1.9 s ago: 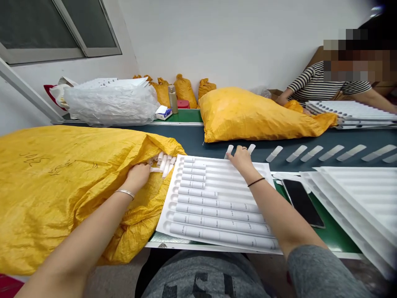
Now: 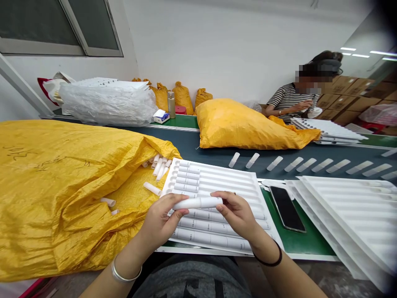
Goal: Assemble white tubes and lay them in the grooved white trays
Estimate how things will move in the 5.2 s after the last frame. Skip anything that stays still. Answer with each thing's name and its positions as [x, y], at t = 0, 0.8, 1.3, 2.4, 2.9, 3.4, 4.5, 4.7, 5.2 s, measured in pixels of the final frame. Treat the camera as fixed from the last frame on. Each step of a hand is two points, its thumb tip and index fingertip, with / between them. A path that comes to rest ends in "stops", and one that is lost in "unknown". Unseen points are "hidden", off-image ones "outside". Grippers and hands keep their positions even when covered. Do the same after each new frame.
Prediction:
white printed tube: [210, 202] [220, 158] [246, 161] stops
white printed tube: hidden hidden [209, 166] [191, 193] [188, 194] [214, 155] [210, 156] stops
white printed tube: hidden hidden hidden hidden hidden hidden [183, 191] [179, 194] [178, 199]
plain white tube cap: [186, 204] [218, 157] hidden hidden hidden hidden hidden hidden hidden
plain white tube cap: [152, 189] [156, 191] [164, 184] [168, 196] [177, 194] hidden hidden hidden hidden
plain white tube cap: [108, 202] [108, 202] [108, 202] [108, 202] [108, 202] hidden [158, 198] [158, 202] [164, 203]
left hand: [185, 209]/[189, 199] [155, 188]/[159, 180] [162, 186]/[163, 179] [170, 201]/[173, 191] [172, 205]/[169, 186] unknown
right hand: [217, 205]/[212, 195] [215, 162]/[216, 160] [208, 165]/[208, 167] [202, 194]/[195, 186] [194, 194]/[193, 189] [212, 160]/[216, 160] [196, 196]/[189, 188] [196, 198]/[187, 190] [191, 202]/[187, 193]

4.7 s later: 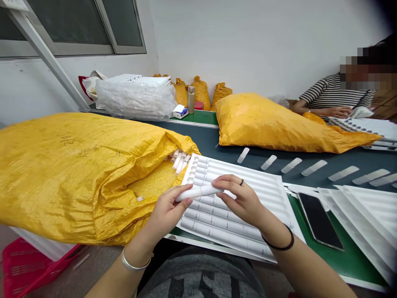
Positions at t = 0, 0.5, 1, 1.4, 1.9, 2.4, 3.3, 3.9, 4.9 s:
yellow woven sack of tube parts: [87, 176] [87, 176] [87, 176] [87, 176] [87, 176] [87, 176] [87, 176] [87, 176] [99, 176]
white printed tube: [212, 190] [210, 192] [234, 152] [234, 152] [258, 154] stops
white printed tube: hidden hidden hidden hidden [214, 174] [216, 198] [221, 200] [218, 207] [241, 157]
plain white tube cap: [188, 195] [194, 197] [229, 153] hidden hidden hidden hidden hidden hidden
plain white tube cap: [140, 199] [140, 199] [140, 200] [140, 201] [170, 182] [193, 198] [212, 201] [207, 205] hidden
left hand: [191, 197]/[193, 188] [193, 204]/[198, 193] [151, 186]/[153, 182] [141, 196]/[137, 203] [168, 186]/[167, 177] [186, 197]/[182, 190] [200, 207]/[211, 196] [205, 214]/[210, 200] [146, 226]/[157, 206]
right hand: [221, 195]/[213, 186] [216, 198]/[212, 189] [227, 159]/[228, 156] [230, 158]/[235, 160] [217, 180]/[212, 173] [229, 205]/[222, 191] [232, 199]/[222, 197] [222, 211]/[215, 200] [235, 162]/[240, 156]

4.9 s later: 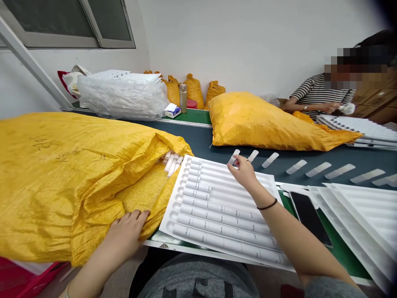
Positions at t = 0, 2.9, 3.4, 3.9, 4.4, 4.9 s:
yellow woven sack of tube parts: [78, 186] hidden hidden hidden [129, 195] [129, 195]
white printed tube: [234, 157] [262, 161] stops
white printed tube: hidden hidden hidden hidden [274, 217] [283, 215]
right hand: [229, 164]/[233, 157] [299, 211]/[297, 208] [272, 212]/[267, 205] [270, 218]/[268, 209] [275, 222]/[266, 215] [281, 219]/[279, 211]

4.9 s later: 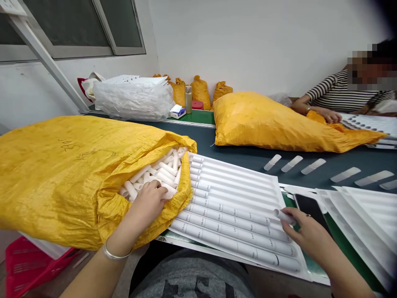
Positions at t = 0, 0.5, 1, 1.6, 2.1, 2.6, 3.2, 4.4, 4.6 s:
white printed tube: [284, 216] [252, 206] [248, 206] [252, 208] [246, 186] [271, 159] [302, 168] stops
plain white tube cap: [166, 192] [214, 204] [221, 204] [223, 208] [227, 184] hidden hidden hidden hidden
plain white tube cap: hidden hidden hidden hidden hidden hidden [192, 189] [205, 201] [213, 206]
left hand: [165, 198]/[168, 195] [210, 210]/[211, 199] [218, 213]/[223, 199] [220, 215]/[230, 199] [199, 202]/[197, 179] [161, 182]/[156, 182] [186, 192]/[180, 183] [198, 206]/[205, 194] [200, 211]/[213, 202]
right hand: [281, 220]/[280, 212] [249, 212]/[246, 201] [249, 210]/[241, 198] [246, 211]/[238, 202] [247, 190]/[246, 184] [264, 163]/[272, 166] [262, 211]/[260, 206] [238, 207]/[234, 196] [237, 208]/[231, 202]

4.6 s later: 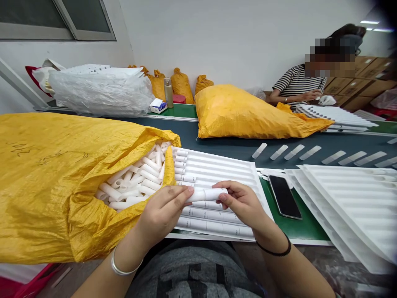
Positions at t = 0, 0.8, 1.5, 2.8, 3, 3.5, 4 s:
white printed tube: hidden hidden [234, 200] [212, 200] [209, 201] [214, 175] [242, 149]
plain white tube cap: hidden hidden [174, 180] [194, 198] [194, 198] [205, 172] hidden
left hand: [184, 201]/[195, 191] [142, 183]/[150, 181] [172, 190]/[174, 180] [178, 205]/[190, 192] [182, 207]/[194, 194] [181, 196]/[180, 178] [154, 178]/[158, 179]

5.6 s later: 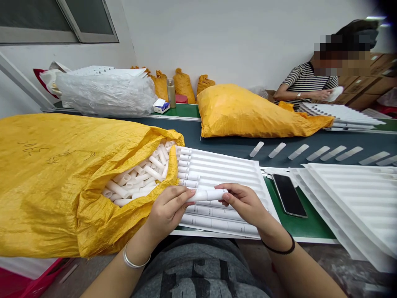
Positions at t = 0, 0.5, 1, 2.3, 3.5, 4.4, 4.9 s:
white printed tube: [216, 195] [214, 195] [215, 195] [235, 157] [257, 145] stops
white printed tube: hidden hidden hidden hidden [206, 185] [205, 203] [239, 148]
plain white tube cap: [198, 195] [196, 195] [203, 196] [230, 157] hidden hidden hidden
plain white tube cap: hidden hidden hidden hidden [178, 189] [190, 205] hidden
left hand: [189, 202]/[198, 192] [199, 203]/[203, 192] [197, 203]/[206, 192] [163, 177]/[163, 168] [172, 190]/[172, 186] [198, 213]/[196, 181] [132, 189]/[131, 187]
right hand: [223, 194]/[215, 190] [222, 201]/[215, 190] [220, 188]/[215, 199] [229, 162]/[229, 158] [210, 189]/[204, 179] [205, 206]/[199, 198] [235, 151]/[240, 151]

